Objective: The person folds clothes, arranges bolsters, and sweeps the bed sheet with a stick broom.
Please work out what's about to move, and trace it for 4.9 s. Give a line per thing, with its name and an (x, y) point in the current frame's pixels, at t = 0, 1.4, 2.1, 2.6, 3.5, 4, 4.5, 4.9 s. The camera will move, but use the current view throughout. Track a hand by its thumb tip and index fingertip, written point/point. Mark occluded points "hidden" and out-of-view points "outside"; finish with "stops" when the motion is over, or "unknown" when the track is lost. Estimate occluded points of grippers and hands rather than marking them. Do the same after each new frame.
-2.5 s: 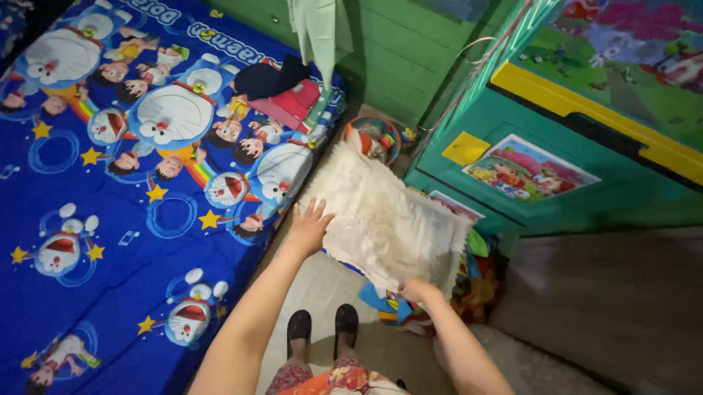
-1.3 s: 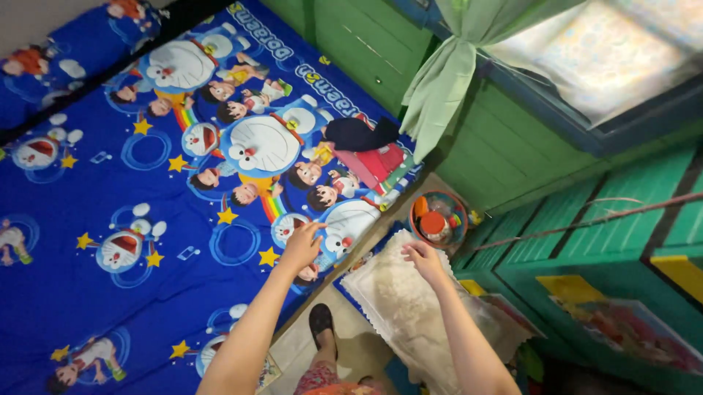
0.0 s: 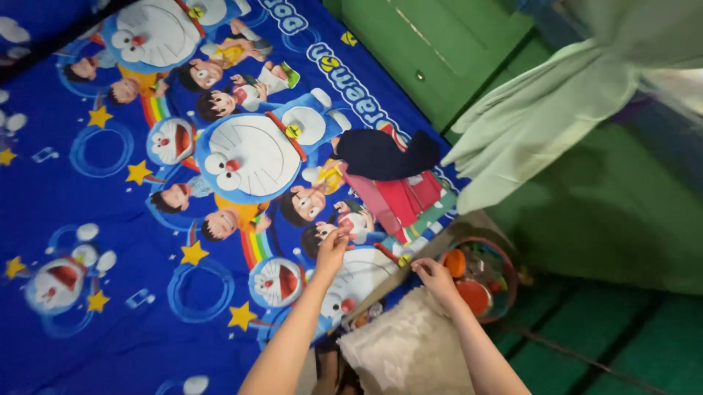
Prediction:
dark navy garment: (384, 154) (390, 128) (371, 125) (366, 132) (361, 148) (362, 225) (427, 250) (472, 297)
stack of folded colorful cloths: (401, 195) (401, 195) (401, 195) (384, 132) (367, 143) (363, 227) (425, 240) (468, 280)
left hand: (347, 236)/(350, 227) (367, 149)/(360, 149) (364, 154)/(355, 146) (373, 138)/(351, 151) (366, 155)/(349, 156) (362, 230)/(351, 224) (428, 259)/(410, 243) (470, 312)/(449, 286)
right hand: (415, 265)/(413, 263) (406, 152)/(424, 128) (370, 164)/(372, 129) (378, 150)/(371, 139) (381, 151)/(385, 139) (384, 235)/(389, 224) (450, 278)/(465, 258) (502, 337)/(522, 308)

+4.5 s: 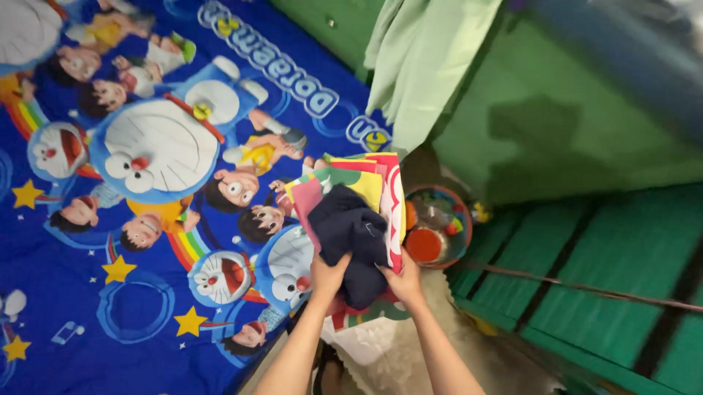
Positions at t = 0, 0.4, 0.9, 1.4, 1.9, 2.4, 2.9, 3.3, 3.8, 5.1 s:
dark navy garment: (350, 241) (389, 323) outside outside hidden hidden hidden hidden hidden hidden
stack of folded colorful cloths: (354, 230) (391, 299) outside outside outside hidden hidden hidden hidden hidden
left hand: (348, 251)/(330, 238) (375, 303)/(353, 280) (340, 367)/(315, 332) outside/(283, 380) outside unknown
right hand: (378, 265)/(391, 241) (414, 320)/(430, 286) (397, 387)/(422, 347) outside outside unknown

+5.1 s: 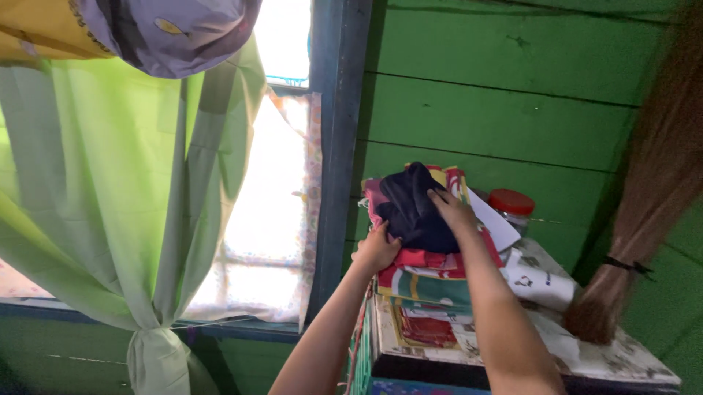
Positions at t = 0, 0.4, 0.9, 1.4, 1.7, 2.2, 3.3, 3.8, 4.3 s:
dark navy garment: (417, 208) (427, 192) (413, 209) (413, 209) (413, 209) hidden hidden hidden hidden
stack of folded colorful cloths: (426, 244) (444, 235) (431, 250) (431, 250) (431, 250) hidden hidden hidden hidden
left hand: (402, 241)/(386, 220) (407, 233)/(391, 211) (360, 288)/(360, 255) (272, 380)/(273, 352) outside outside unknown
right hand: (433, 199)/(430, 192) (436, 210)/(440, 192) (431, 261)/(442, 227) (383, 359)/(378, 341) outside outside unknown

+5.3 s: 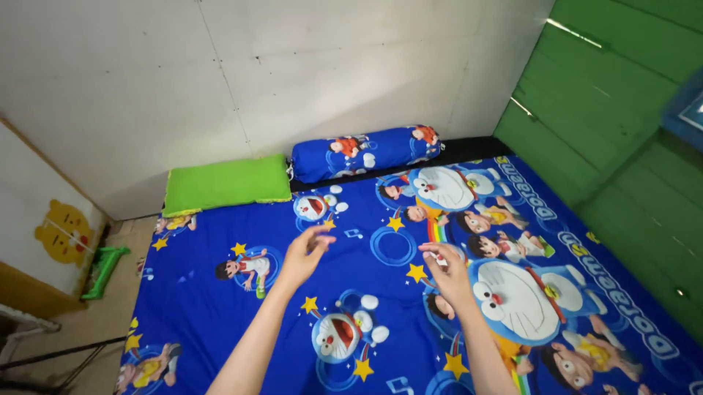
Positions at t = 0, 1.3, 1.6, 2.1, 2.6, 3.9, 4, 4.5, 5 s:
left hand: (326, 243)/(329, 229) (363, 183)/(358, 173) (336, 166)/(333, 156) (306, 159)/(306, 152) (307, 161)/(308, 154) (314, 155)/(310, 151) (310, 155)/(302, 149) (310, 159)/(289, 159) (298, 166)/(294, 170)
right hand: (425, 253)/(421, 249) (454, 186)/(451, 182) (420, 184)/(416, 182) (351, 168)/(349, 166) (359, 169)/(358, 167) (335, 153)/(333, 139) (335, 158)/(334, 141) (337, 156)/(335, 141) (338, 150)/(338, 147)

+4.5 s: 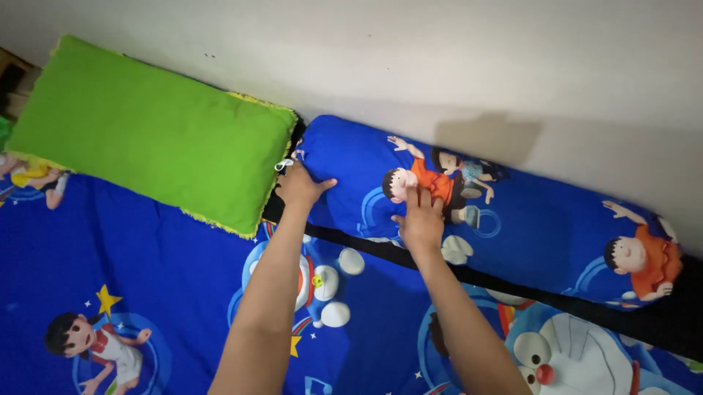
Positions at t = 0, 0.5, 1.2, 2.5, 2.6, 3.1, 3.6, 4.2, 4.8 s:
blue cartoon-print bolster: (478, 214) (476, 207) (454, 252) outside outside outside outside outside outside
left hand: (336, 186)/(295, 163) (309, 182)/(299, 184) (291, 253)/(282, 253) outside outside outside outside outside outside
right hand: (394, 220)/(410, 183) (408, 200)/(410, 192) (412, 262)/(418, 258) outside outside outside outside outside outside

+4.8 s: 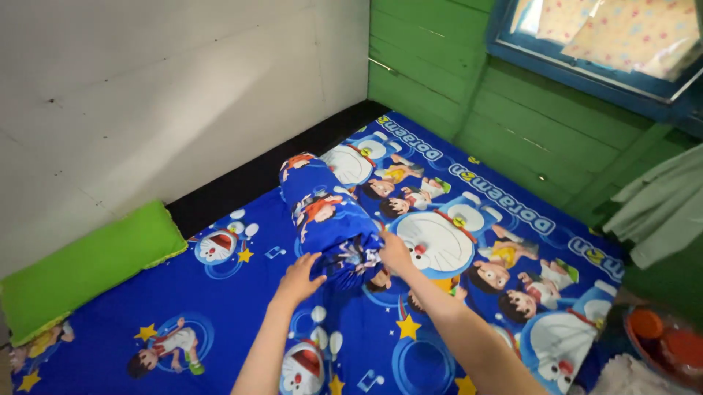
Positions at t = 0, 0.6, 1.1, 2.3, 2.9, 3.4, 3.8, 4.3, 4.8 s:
blue cartoon-print bolster: (327, 217) (329, 256) (449, 288) outside outside hidden hidden hidden outside
left hand: (325, 278)/(319, 252) (331, 320)/(325, 267) (492, 332)/(490, 308) outside outside unknown
right hand: (383, 248)/(378, 232) (405, 276)/(405, 257) (540, 306)/(547, 289) outside outside unknown

